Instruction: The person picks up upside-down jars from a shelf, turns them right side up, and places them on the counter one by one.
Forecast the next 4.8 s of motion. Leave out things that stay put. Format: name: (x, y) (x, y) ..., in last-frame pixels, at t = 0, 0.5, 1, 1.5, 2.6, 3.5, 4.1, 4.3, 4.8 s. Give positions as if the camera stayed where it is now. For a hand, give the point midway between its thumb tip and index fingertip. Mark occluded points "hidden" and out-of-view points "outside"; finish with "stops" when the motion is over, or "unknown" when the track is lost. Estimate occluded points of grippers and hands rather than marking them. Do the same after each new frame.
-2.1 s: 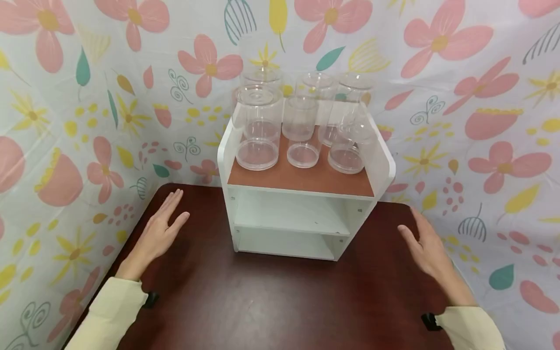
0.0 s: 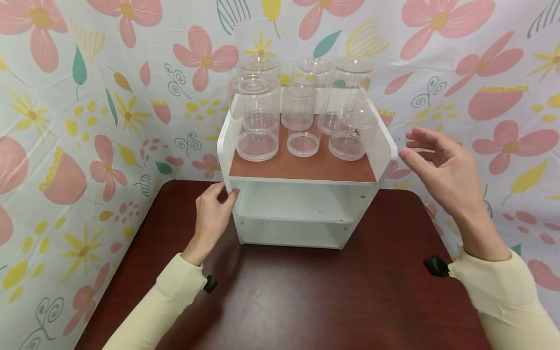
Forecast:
small clear plastic jar: (353, 131) (353, 131) (353, 131) (353, 131) (353, 129) (364, 133) (370, 148) (371, 155) (377, 176)
right hand: (415, 141) (401, 124) (382, 113) (370, 110) (368, 113) (384, 120) (390, 140) (391, 148) (396, 170)

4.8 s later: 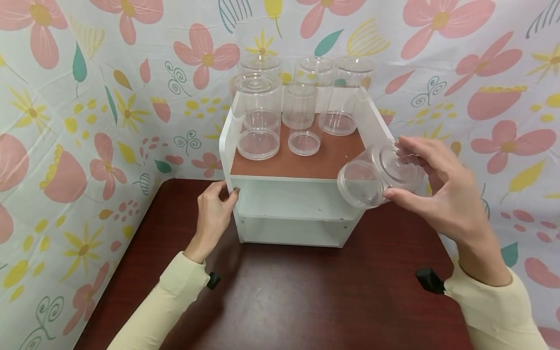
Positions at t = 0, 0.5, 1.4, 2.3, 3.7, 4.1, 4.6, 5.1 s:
small clear plastic jar: (380, 175) (385, 194) (370, 220) (332, 233) (310, 243) (306, 245) (302, 249) (299, 249)
left hand: (245, 187) (245, 186) (245, 187) (245, 187) (247, 209) (273, 230) (289, 251) (296, 254)
right hand: (398, 169) (404, 188) (388, 214) (350, 227) (327, 237) (322, 239) (319, 241) (316, 243)

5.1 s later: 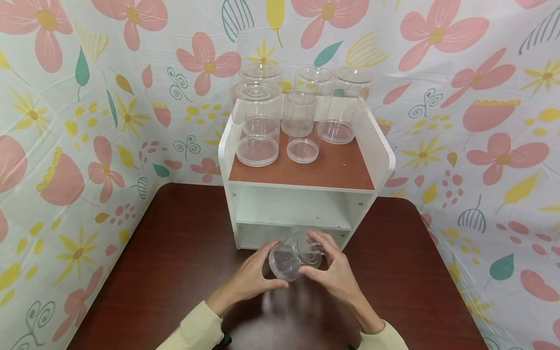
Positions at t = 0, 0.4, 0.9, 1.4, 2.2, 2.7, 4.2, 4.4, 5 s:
small clear plastic jar: (296, 256) (294, 257) (289, 260) (284, 260) (274, 259) (274, 254) (277, 265) stops
left hand: (293, 261) (293, 262) (287, 262) (283, 259) (278, 253) (282, 247) (289, 257) (289, 259) (291, 262)
right hand: (313, 250) (313, 251) (337, 235) (379, 217) (373, 201) stops

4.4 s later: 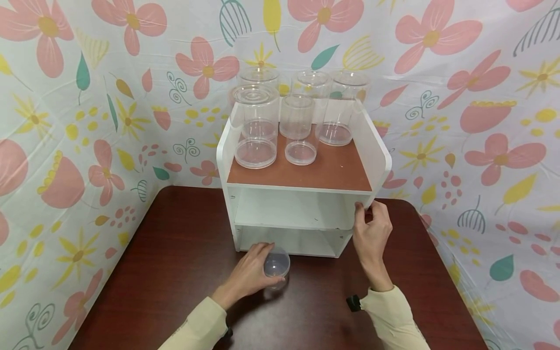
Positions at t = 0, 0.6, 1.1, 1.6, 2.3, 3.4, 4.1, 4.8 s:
left hand: (288, 261) (290, 264) (289, 258) (281, 236) (241, 166) (249, 100) (255, 98) (253, 97)

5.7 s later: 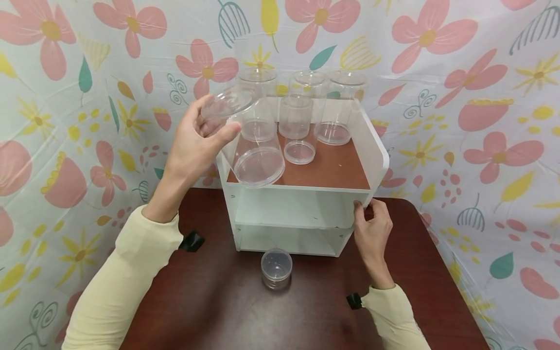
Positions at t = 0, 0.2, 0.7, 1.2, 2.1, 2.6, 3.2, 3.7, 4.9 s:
large clear plastic jar: (246, 137) (244, 144) (237, 161) (235, 188) (247, 220) (260, 228) (271, 231) (277, 233) (286, 238)
left hand: (234, 109) (230, 117) (218, 139) (217, 168) (232, 205) (243, 215) (252, 219) (258, 221) (259, 225)
right hand: (368, 202) (369, 202) (368, 202) (369, 202) (369, 201) (370, 207) (357, 230) (329, 246) (319, 252)

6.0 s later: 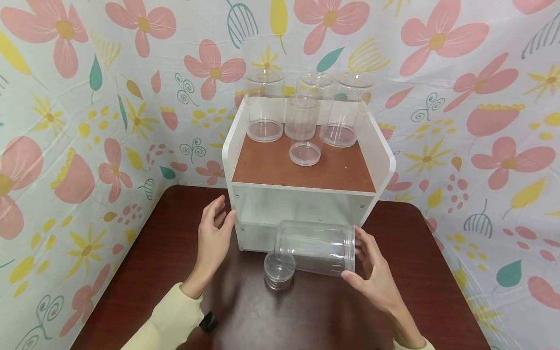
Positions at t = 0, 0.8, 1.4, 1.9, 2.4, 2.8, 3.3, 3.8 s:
large clear plastic jar: (315, 249) (344, 253) (355, 245) (351, 246) (340, 252) (332, 258) (321, 265) (317, 265)
left hand: (238, 203) (247, 190) stops
right hand: (356, 249) (375, 246) (382, 239) (373, 238) (358, 243) (348, 249) (335, 255) (330, 255)

